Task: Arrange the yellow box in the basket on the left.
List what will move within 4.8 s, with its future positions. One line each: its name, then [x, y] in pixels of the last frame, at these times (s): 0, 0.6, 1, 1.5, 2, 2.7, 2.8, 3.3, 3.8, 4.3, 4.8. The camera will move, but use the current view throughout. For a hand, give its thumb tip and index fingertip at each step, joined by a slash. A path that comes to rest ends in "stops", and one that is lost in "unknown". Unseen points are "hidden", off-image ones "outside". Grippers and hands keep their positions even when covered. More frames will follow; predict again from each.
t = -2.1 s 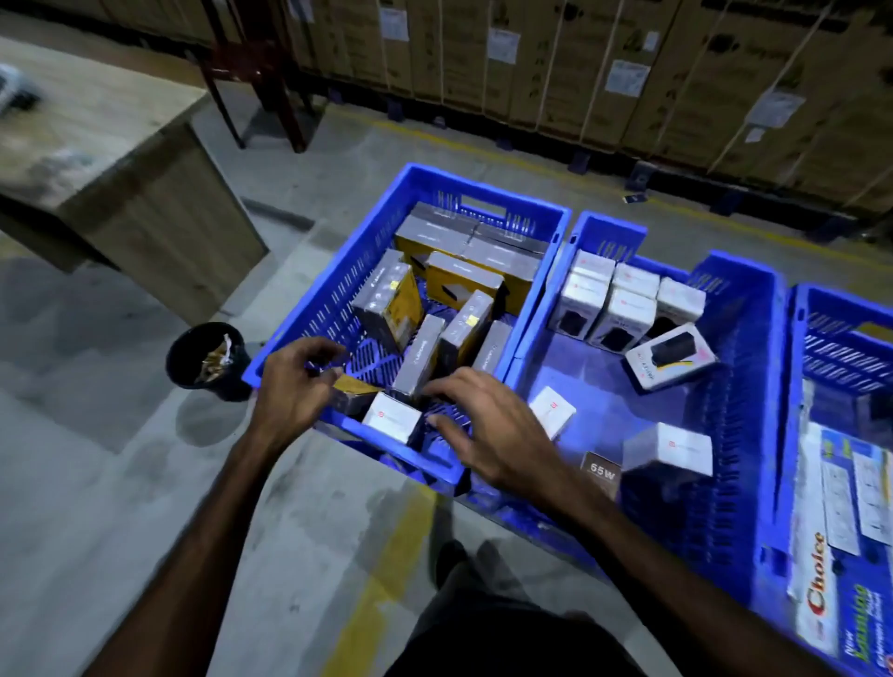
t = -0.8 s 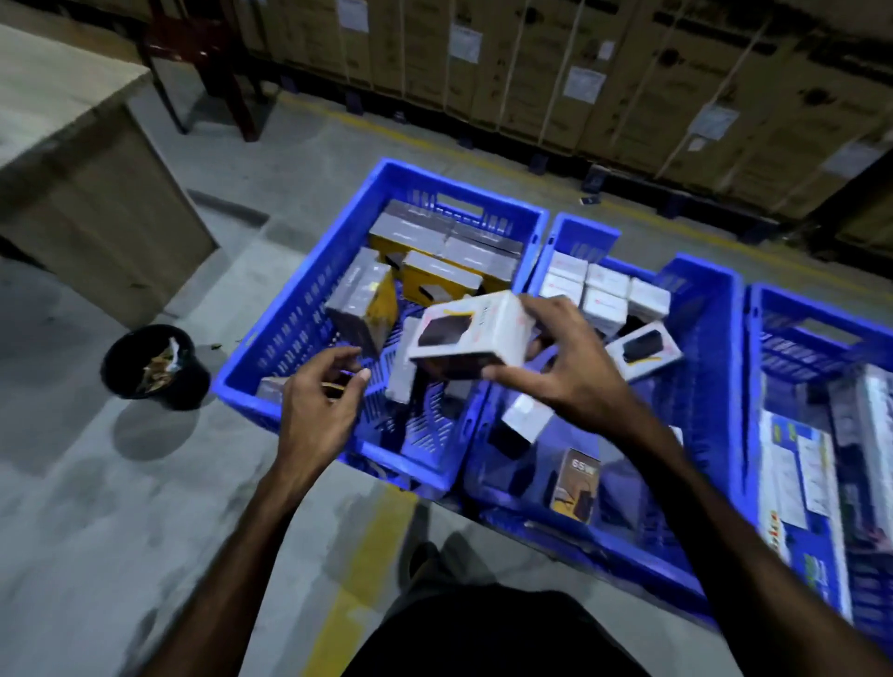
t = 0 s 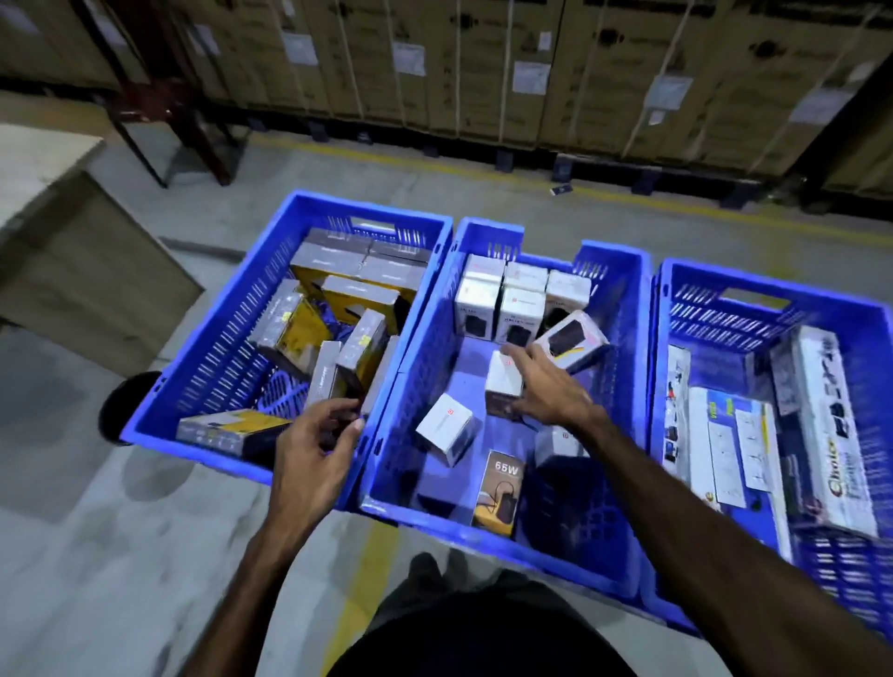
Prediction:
small white charger box: [504, 382] [511, 384] [481, 372] stops
yellow and grey box: [361, 300] [361, 300] [361, 300] [361, 300] [351, 299] [372, 302] [381, 298] [374, 299] [366, 297] stops
yellow and grey box: [294, 335] [294, 335] [294, 335] [294, 335] [294, 335] [294, 335] [294, 335] [294, 335] [294, 335] [295, 316] [322, 278]
left hand: [358, 422]/[359, 405] [354, 425]/[353, 409] [299, 378]/[302, 365] [213, 335]/[218, 324] [242, 286]/[243, 263] [251, 282]/[245, 265] [251, 283]/[245, 266] [252, 283]/[246, 269] [248, 281]/[246, 273] [241, 268]/[247, 274] [233, 278]/[240, 264]
right hand: [494, 406]/[504, 354] [513, 414]/[527, 361] [413, 394]/[430, 359] [322, 376]/[338, 354] [322, 293]/[335, 275] [356, 304]/[366, 283] [359, 300]/[370, 265] [360, 288]/[341, 270] [358, 300]/[346, 273] [241, 314]/[280, 285] [303, 274]/[322, 223]

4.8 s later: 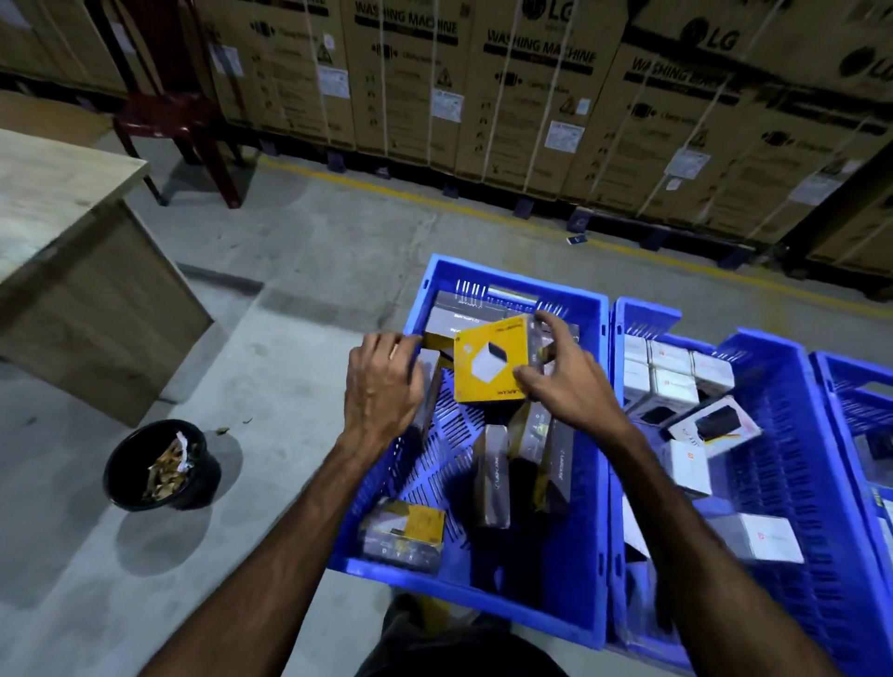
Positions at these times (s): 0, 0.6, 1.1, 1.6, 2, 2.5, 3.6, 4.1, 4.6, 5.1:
yellow and grey box: [494, 360] [496, 362] [487, 336] [481, 325] [478, 324] [479, 325] [476, 339] [473, 346] [467, 355] [466, 357]
left hand: [414, 361]/[414, 344] [474, 369]/[486, 325] [460, 342]/[467, 312] [452, 328]/[452, 305] [449, 333]/[448, 306] [446, 336]/[445, 308] [480, 356]/[465, 311] [449, 345]/[466, 303] [443, 352]/[458, 317] [450, 372]/[455, 322]
right hand: [519, 368]/[536, 313] [537, 391]/[538, 356] [560, 389]/[561, 375] [566, 396]/[561, 387] [436, 388]/[432, 360] [425, 400]/[435, 363] [575, 403]/[569, 392] [591, 404]/[601, 375] stops

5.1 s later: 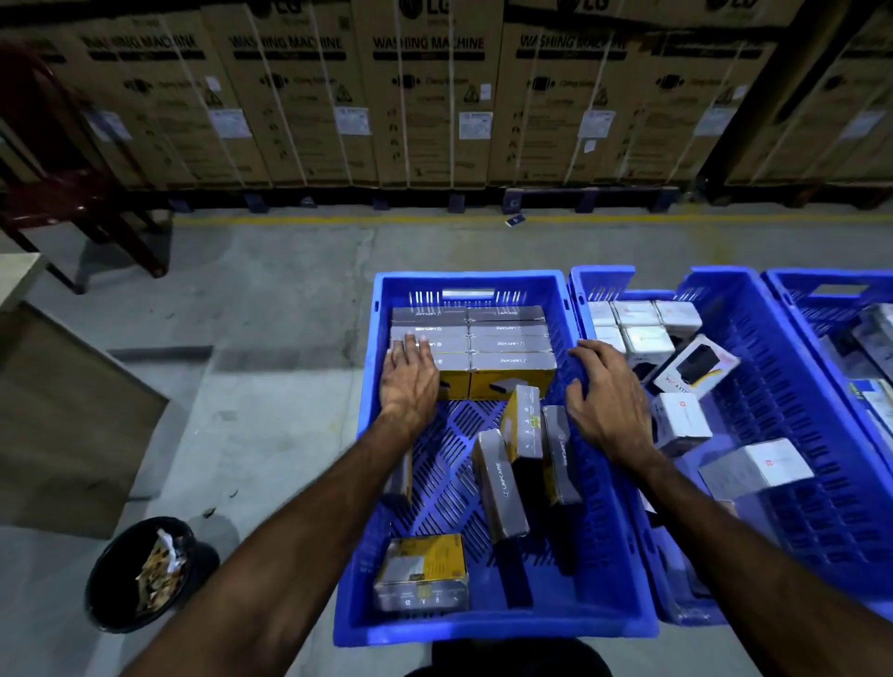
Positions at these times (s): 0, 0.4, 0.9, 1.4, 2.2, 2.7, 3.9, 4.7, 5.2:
yellow and grey box: [400, 479] [400, 479] [415, 467] [461, 439] [440, 395] [447, 385] [455, 400] stops
yellow and grey box: [523, 426] [523, 426] [523, 426] [523, 426] [523, 426] [523, 426] [532, 423] [501, 424] [493, 407]
left hand: [427, 389]/[418, 337] [403, 501]/[436, 442] [414, 479]/[412, 443] [473, 393]/[457, 415] [482, 395]/[431, 377] [437, 393]/[428, 362] [554, 425]/[524, 388] [461, 443]/[455, 398] [457, 423]/[455, 372]
right hand: [579, 385]/[578, 353] [580, 385]/[577, 356] [580, 383]/[578, 357] [580, 383]/[577, 360] [578, 380]/[577, 360] [578, 382]/[578, 360] [578, 381]/[577, 359] [578, 380]/[576, 360] [551, 384]/[557, 353]

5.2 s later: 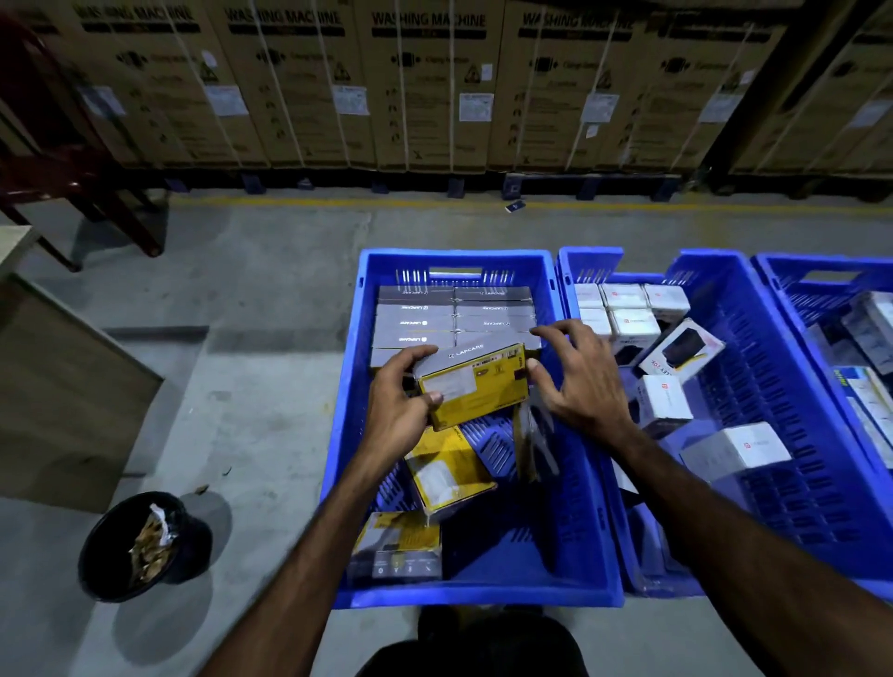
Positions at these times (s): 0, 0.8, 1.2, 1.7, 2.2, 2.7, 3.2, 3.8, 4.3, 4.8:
yellow and grey box: [473, 384] [497, 337] [501, 333] [513, 350] [516, 367] [501, 368] stops
yellow and grey box: [448, 472] [448, 472] [448, 472] [448, 472] [448, 472] [448, 472] [440, 437] [447, 395] [440, 384] [428, 382]
left hand: [437, 399]/[436, 348] [504, 344]/[493, 341] [474, 346]/[476, 312] [520, 357]/[499, 334] [508, 380]/[501, 347] [503, 459]/[472, 401] [473, 472]/[463, 420] [419, 405]/[420, 373] [389, 395]/[419, 362] [414, 390]/[389, 352]
right hand: [531, 362]/[539, 331] [528, 382]/[537, 344] [540, 360]/[558, 321] [565, 360]/[571, 326] stops

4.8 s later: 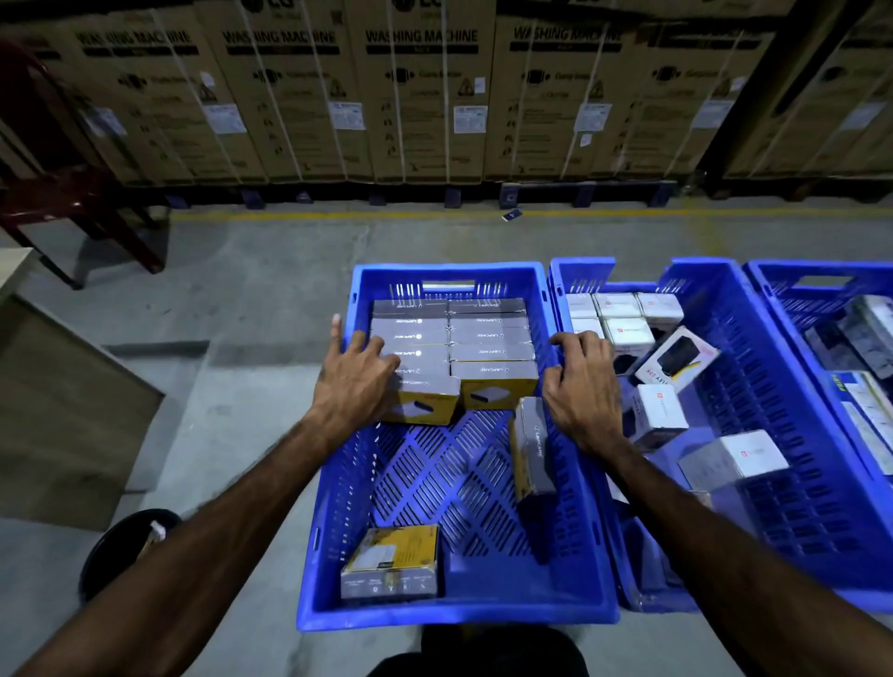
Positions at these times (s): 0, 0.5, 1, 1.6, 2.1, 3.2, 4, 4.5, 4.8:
yellow and grey box: [420, 398] [400, 397] [404, 402] stops
yellow and grey box: [532, 449] [532, 449] [532, 449] [527, 439] [506, 415] [498, 392] [494, 400] stops
yellow and grey box: [391, 561] [391, 561] [391, 561] [391, 561] [391, 561] [391, 561] [386, 587] [389, 552] [422, 507]
left hand: [407, 405]/[383, 367] [429, 437]/[447, 375] [452, 440]/[459, 405] [546, 432]/[507, 394] [487, 441]/[499, 406] [497, 399]/[509, 357] [428, 590]/[434, 527] [416, 529]/[435, 500] [395, 493]/[402, 466]

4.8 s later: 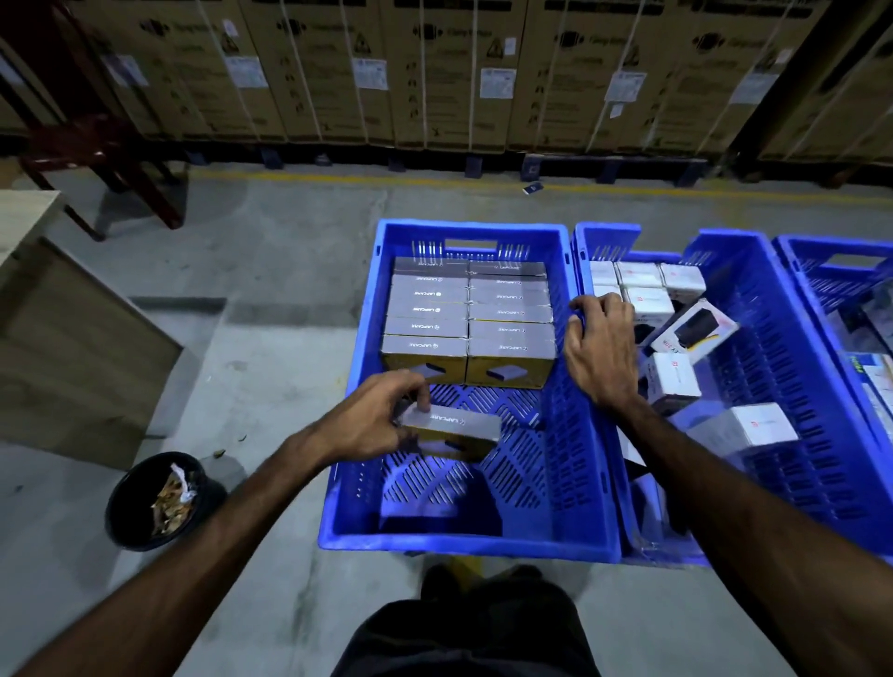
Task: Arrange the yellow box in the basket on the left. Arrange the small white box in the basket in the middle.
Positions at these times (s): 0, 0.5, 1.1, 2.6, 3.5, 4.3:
yellow and grey box: [448, 431] [428, 364] [428, 375] [458, 376] stops
small white charger box: [695, 331] [695, 331] [695, 331] [698, 333] [666, 361] [696, 315]
left hand: [412, 435]/[421, 409] [400, 358]/[389, 354] [399, 364]/[393, 346] [621, 347]/[619, 339] [617, 343]/[616, 345] [685, 320]/[639, 331]
right hand: [578, 318]/[578, 307] [577, 318]/[577, 307] [577, 319]/[578, 307] [706, 336]/[730, 327] [698, 382]/[684, 340] [694, 360]/[722, 321]

